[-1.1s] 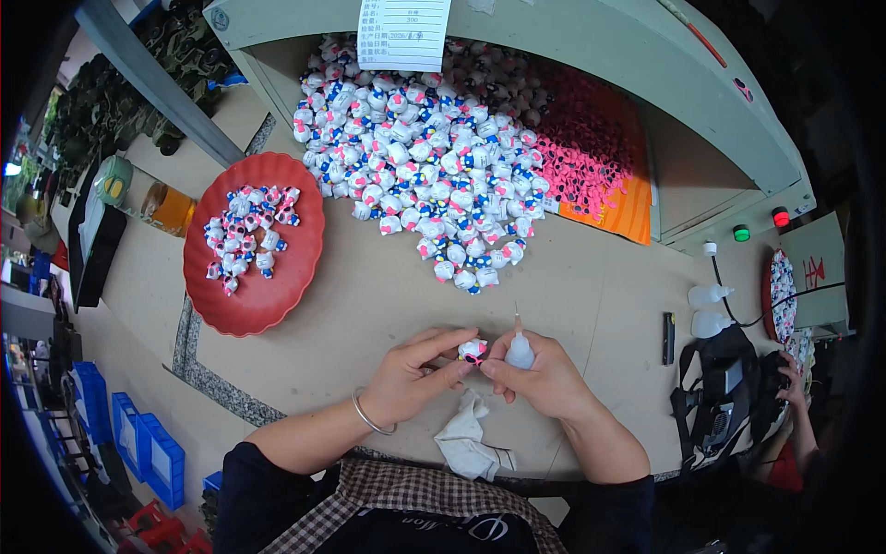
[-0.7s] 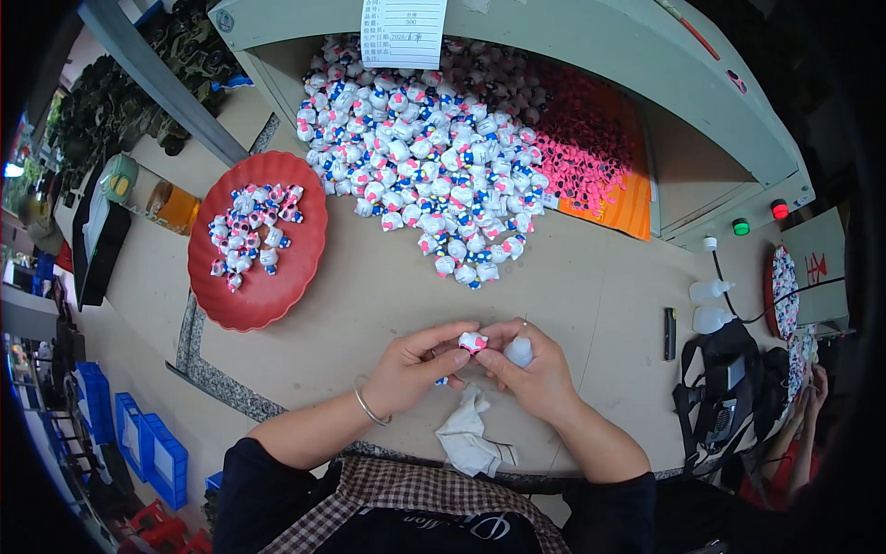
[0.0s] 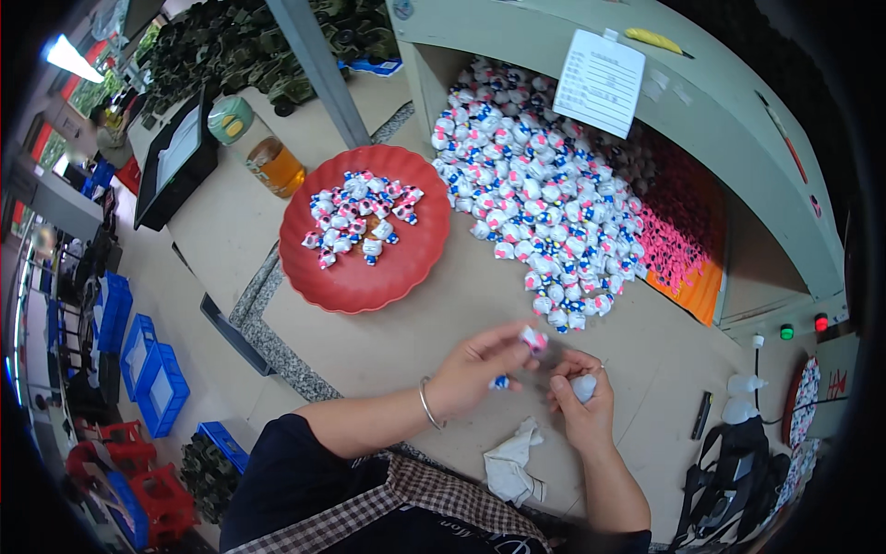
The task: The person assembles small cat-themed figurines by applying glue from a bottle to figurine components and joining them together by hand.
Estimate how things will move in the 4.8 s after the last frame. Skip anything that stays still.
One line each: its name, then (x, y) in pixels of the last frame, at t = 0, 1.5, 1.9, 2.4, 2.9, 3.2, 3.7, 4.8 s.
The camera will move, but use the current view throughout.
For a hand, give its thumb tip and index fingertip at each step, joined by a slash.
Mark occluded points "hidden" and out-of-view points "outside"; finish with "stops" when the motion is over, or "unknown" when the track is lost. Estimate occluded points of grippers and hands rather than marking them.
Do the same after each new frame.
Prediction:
small translucent glue bottle: (584, 386) (614, 400) (602, 391) stops
white cat figurine with pink sunglasses: (533, 339) (414, 232) stops
white and blue cat figurine: (501, 382) (520, 369) (532, 356) stops
left hand: (510, 338)/(523, 317) (522, 360)/(531, 356) (524, 365)/(539, 337) stops
right hand: (555, 379)/(562, 360) (619, 400)/(622, 384) (597, 395)/(608, 379) stops

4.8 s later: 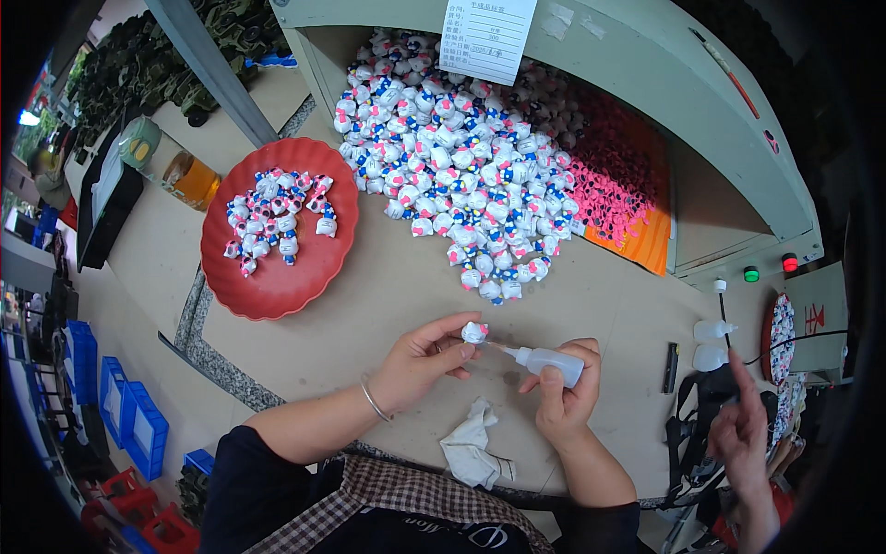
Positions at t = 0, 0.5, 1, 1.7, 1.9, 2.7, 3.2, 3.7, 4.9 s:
small translucent glue bottle: (552, 364) (598, 343) (606, 263) (627, 270) (637, 297) (537, 368) (541, 366) (533, 370) (526, 372)
white and blue cat figurine: (475, 332) (471, 338) (469, 337) (465, 335) (466, 343) (485, 371) (480, 368) (477, 365) (482, 359)
tiny pink sunglasses: hidden hidden hidden hidden (602, 280) (497, 353) (500, 354) (495, 363) (485, 368)
right hand: (548, 367)/(559, 351) (578, 343)/(592, 325) (615, 267)/(617, 247) (618, 263)/(624, 254) (607, 286)/(609, 284) (511, 360)/(516, 350) (506, 364)/(508, 353) (503, 371)/(512, 362) (492, 372)/(496, 356)

